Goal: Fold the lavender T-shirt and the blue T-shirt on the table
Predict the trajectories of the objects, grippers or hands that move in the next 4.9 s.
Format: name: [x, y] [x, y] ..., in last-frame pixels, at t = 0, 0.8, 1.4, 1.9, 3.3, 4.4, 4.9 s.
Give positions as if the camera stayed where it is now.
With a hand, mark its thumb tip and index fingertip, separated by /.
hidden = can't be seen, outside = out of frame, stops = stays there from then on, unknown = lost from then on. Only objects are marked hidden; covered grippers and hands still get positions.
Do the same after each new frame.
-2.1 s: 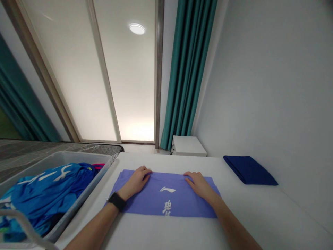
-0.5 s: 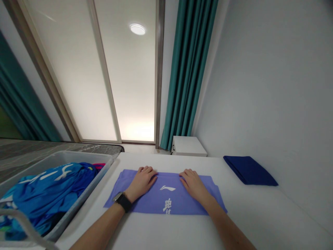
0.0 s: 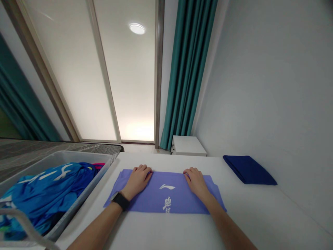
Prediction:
left hand: [150, 173]/[152, 174] [153, 175]/[157, 168] [167, 189]/[169, 176] [167, 189]/[168, 176] [141, 183]/[145, 172] [140, 184]/[144, 173] [140, 179]/[145, 170]
right hand: [186, 174]/[184, 175] [181, 177]/[179, 168] [173, 187]/[174, 174] [187, 185]/[187, 174] [175, 186]/[176, 174] [188, 182]/[189, 172] [196, 186]/[196, 175]

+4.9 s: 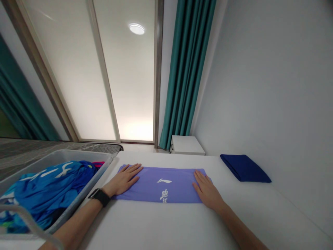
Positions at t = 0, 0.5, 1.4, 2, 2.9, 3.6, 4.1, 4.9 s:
left hand: [139, 177]/[144, 168] [145, 177]/[147, 166] [200, 192]/[199, 179] [200, 192]/[199, 180] [200, 193]/[199, 179] [200, 192]/[199, 179] [200, 192]/[198, 179] [153, 182]/[154, 171]
right hand: [193, 184]/[193, 174] [193, 185]/[194, 175] [208, 179]/[209, 186] [214, 182]/[215, 192] [214, 191]/[217, 198] [210, 187]/[203, 178] [203, 184]/[199, 175] [199, 183]/[198, 174]

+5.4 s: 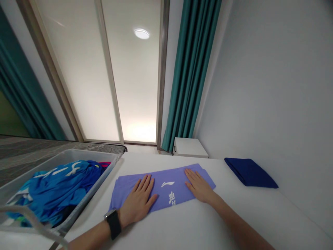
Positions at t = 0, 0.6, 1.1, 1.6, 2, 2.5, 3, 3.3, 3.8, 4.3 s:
lavender T-shirt: [166, 189] [169, 190] [171, 192] [174, 190] [176, 191] [174, 190] [173, 190] [172, 191] [174, 193] [176, 192]
left hand: [156, 196]/[156, 180] [160, 207]/[170, 191] [174, 215]/[177, 195] [177, 223]/[181, 200] [179, 229]/[184, 204] [173, 215]/[178, 194] [162, 207]/[167, 188] [164, 210]/[168, 191] [166, 212]/[173, 206] [174, 214]/[176, 220]
right hand: [185, 183]/[185, 172] [179, 180]/[183, 172] [172, 173]/[176, 164] [169, 173]/[169, 162] [171, 175]/[173, 166] [168, 169]/[169, 162] [170, 206]/[173, 187] [171, 207]/[174, 188] [178, 226]/[174, 213] [185, 244]/[180, 240]

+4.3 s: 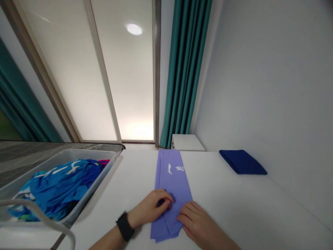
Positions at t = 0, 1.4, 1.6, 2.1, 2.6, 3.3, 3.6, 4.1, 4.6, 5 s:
lavender T-shirt: [173, 183] [173, 185] [174, 194] [173, 183] stops
left hand: [172, 202]/[174, 207] [169, 213]/[170, 218] [169, 209]/[169, 213] [164, 184]/[159, 170] [163, 203]/[163, 184] [161, 200]/[164, 197] [162, 198]/[164, 199] [159, 201]/[163, 203] [156, 201]/[161, 203] [163, 207]/[167, 185]
right hand: [183, 227]/[178, 225] [187, 223]/[181, 221] [187, 219]/[183, 218] [180, 177]/[178, 173] [182, 177]/[177, 176] [179, 174]/[174, 173] [181, 174]/[176, 173] [181, 172]/[177, 170] [166, 194]/[167, 179] [166, 195]/[166, 180]

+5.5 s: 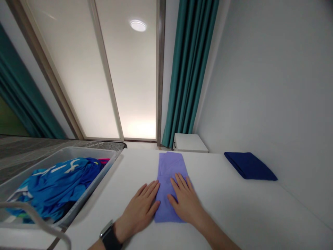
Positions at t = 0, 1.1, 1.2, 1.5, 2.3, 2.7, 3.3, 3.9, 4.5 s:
lavender T-shirt: [173, 185] [173, 185] [173, 185] [173, 185] [173, 185] [173, 185] [173, 184] [174, 190] [181, 196]
left hand: [158, 202]/[162, 185] [156, 195]/[159, 178] [157, 198]/[161, 180] [159, 201]/[163, 181] [171, 226]/[175, 220] [170, 223]/[174, 220] [168, 216]/[174, 212] [159, 224]/[166, 189] [166, 211]/[169, 200]
right hand: [168, 194]/[170, 178] [166, 200]/[164, 185] [166, 200]/[164, 185] [174, 191]/[174, 177] [179, 191]/[178, 195] [181, 222]/[178, 217] [180, 211]/[179, 213] [185, 215]/[175, 212] [188, 202]/[186, 205]

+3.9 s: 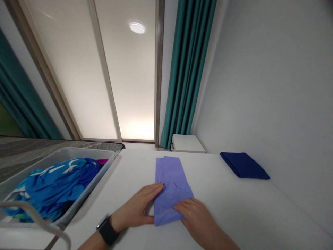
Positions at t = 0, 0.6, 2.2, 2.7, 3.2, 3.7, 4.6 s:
lavender T-shirt: [172, 190] [179, 195] [176, 192] [176, 189] [174, 196] [174, 196] [175, 201]
left hand: [157, 223]/[165, 188] [164, 210]/[167, 199] unknown
right hand: [182, 213]/[173, 211] [185, 200]/[183, 203] [183, 186]/[180, 188] [171, 171]/[172, 172] [173, 171]/[173, 174] [175, 171]/[172, 172] [171, 180]/[168, 176]

